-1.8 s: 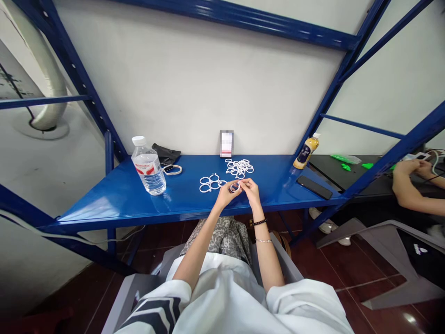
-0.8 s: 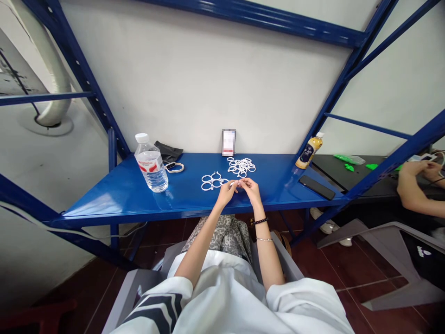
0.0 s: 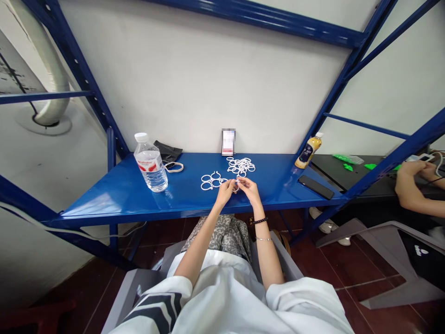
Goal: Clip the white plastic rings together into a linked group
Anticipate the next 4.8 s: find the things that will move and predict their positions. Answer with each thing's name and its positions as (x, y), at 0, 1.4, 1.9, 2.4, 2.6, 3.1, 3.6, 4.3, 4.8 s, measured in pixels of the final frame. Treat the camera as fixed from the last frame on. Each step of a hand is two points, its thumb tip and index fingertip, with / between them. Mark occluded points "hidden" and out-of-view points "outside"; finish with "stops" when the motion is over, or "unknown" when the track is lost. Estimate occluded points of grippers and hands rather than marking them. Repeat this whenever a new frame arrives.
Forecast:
left hand: (236, 178)/(238, 186) (236, 181)/(237, 179) (234, 182)/(238, 181) (241, 186)/(237, 178) (240, 186)/(238, 179) (240, 182)/(238, 180) (235, 178)/(239, 184) (242, 186)/(236, 174) (241, 186)/(237, 175)

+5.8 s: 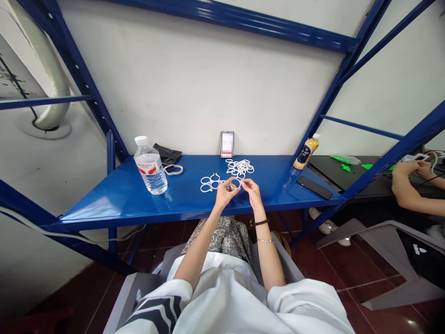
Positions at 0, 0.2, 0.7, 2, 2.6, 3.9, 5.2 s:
left hand: (240, 188)/(237, 178) (240, 188)/(237, 177) (238, 187)/(236, 176) (240, 183)/(234, 187) (242, 186)/(238, 181) stops

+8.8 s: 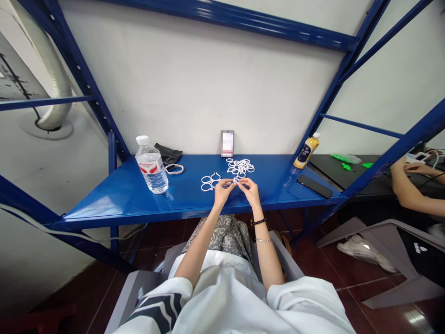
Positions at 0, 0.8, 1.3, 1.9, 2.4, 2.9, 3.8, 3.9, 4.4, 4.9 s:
left hand: (236, 182)/(234, 181) (233, 181)/(232, 181) (233, 181)/(232, 182) (234, 182)/(230, 186) (235, 182)/(232, 184) (234, 181)/(233, 183) (233, 181)/(232, 182) (230, 181)/(231, 181) (224, 182)/(229, 182) (228, 187)/(231, 184)
right hand: (237, 183)/(238, 182) (234, 185)/(236, 175) (234, 186)/(237, 177) (235, 187)/(237, 179) (235, 186)/(238, 180) (236, 185)/(238, 179) (238, 182)/(238, 184) (240, 181)/(239, 183) (239, 183)/(243, 173) (236, 186)/(236, 178)

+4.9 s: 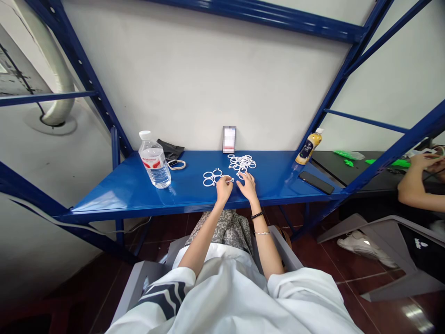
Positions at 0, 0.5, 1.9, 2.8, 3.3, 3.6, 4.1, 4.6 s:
left hand: (229, 183)/(233, 179) (232, 181)/(236, 179) (242, 183)/(239, 173) stops

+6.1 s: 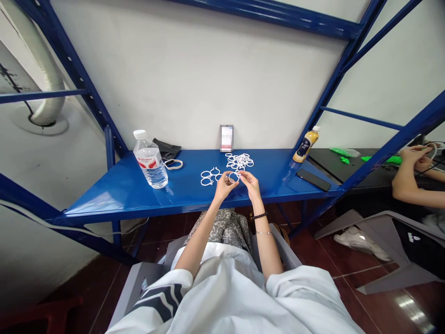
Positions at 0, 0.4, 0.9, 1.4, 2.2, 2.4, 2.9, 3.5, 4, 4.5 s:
left hand: (240, 182)/(234, 174) (239, 182)/(235, 174) (239, 182)/(235, 174) (239, 180)/(234, 175) (239, 179)/(234, 176) (239, 179)/(235, 176) (234, 174)/(237, 185) (231, 172)/(233, 184) (240, 178)/(239, 176) (241, 179)/(240, 177)

